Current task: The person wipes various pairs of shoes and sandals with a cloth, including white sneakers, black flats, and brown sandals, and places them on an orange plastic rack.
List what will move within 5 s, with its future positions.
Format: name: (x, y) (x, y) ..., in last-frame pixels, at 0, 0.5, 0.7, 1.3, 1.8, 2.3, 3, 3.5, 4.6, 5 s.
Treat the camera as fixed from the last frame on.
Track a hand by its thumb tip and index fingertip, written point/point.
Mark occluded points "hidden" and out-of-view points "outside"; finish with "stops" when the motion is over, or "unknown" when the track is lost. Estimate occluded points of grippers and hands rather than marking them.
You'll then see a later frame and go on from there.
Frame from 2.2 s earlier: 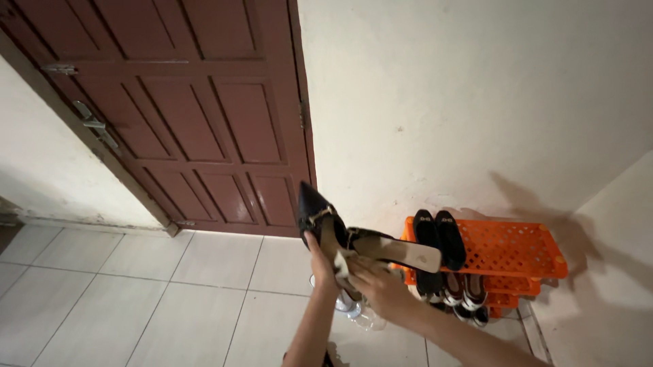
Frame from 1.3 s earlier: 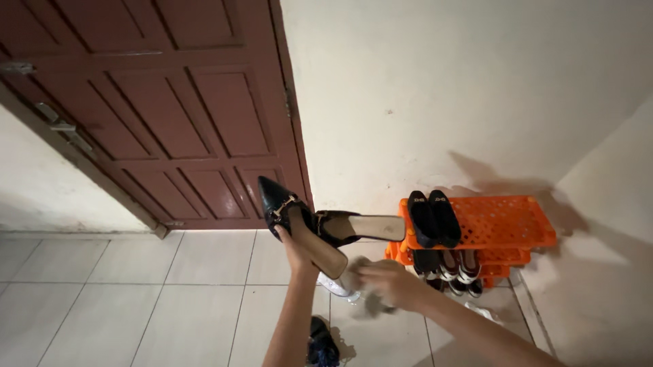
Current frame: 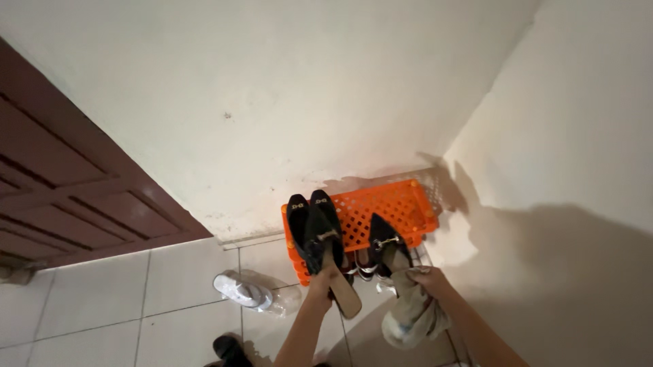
black pointed mule with gold buckle: (331, 261) (348, 233) (355, 221) (357, 216) (353, 205) (349, 211) stops
black pointed mule with gold buckle: (391, 253) (381, 220) (380, 205) (379, 196) (379, 197) (369, 208) stops
off-white wiping cloth: (412, 314) (393, 262) (392, 238) (389, 223) (395, 232) (396, 298) outside outside outside outside
small dark blue fabric item: hidden hidden hidden hidden hidden outside outside outside (245, 363) outside
left hand: (336, 268)/(334, 265) (350, 232)/(346, 230) (355, 217)/(351, 216) (356, 210)/(347, 212) (359, 217)/(345, 205) (331, 285)/(321, 268) outside outside outside outside
right hand: (408, 273)/(408, 277) (393, 229)/(395, 239) (390, 210)/(390, 216) (387, 200)/(390, 207) (396, 208)/(395, 213) (393, 274)/(395, 280) (287, 350)/(288, 355) outside outside outside

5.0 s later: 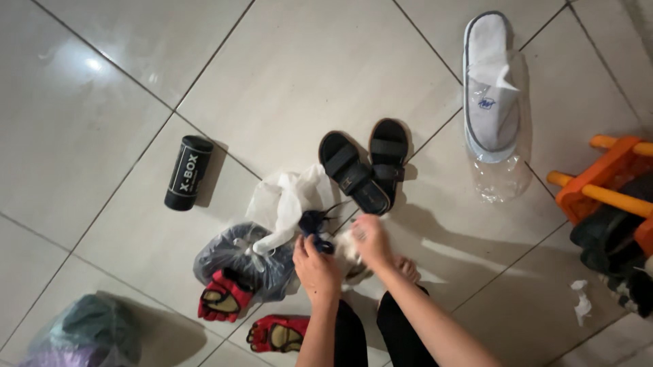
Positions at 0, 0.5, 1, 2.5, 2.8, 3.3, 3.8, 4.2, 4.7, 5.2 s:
off-white wiping cloth: (352, 255) (383, 189) (433, 252) hidden hidden hidden hidden hidden hidden hidden
black strap sandal with brown sole: (352, 171) (348, 159) (346, 218) hidden hidden hidden hidden hidden hidden hidden
black strap sandal with brown sole: (387, 161) (393, 149) (441, 200) hidden hidden hidden hidden hidden hidden hidden
left hand: (319, 253)/(309, 234) (365, 175)/(352, 158) (367, 252)/(360, 246) unknown
right hand: (351, 232)/(355, 225) (401, 167)/(391, 169) (465, 209)/(461, 205) unknown

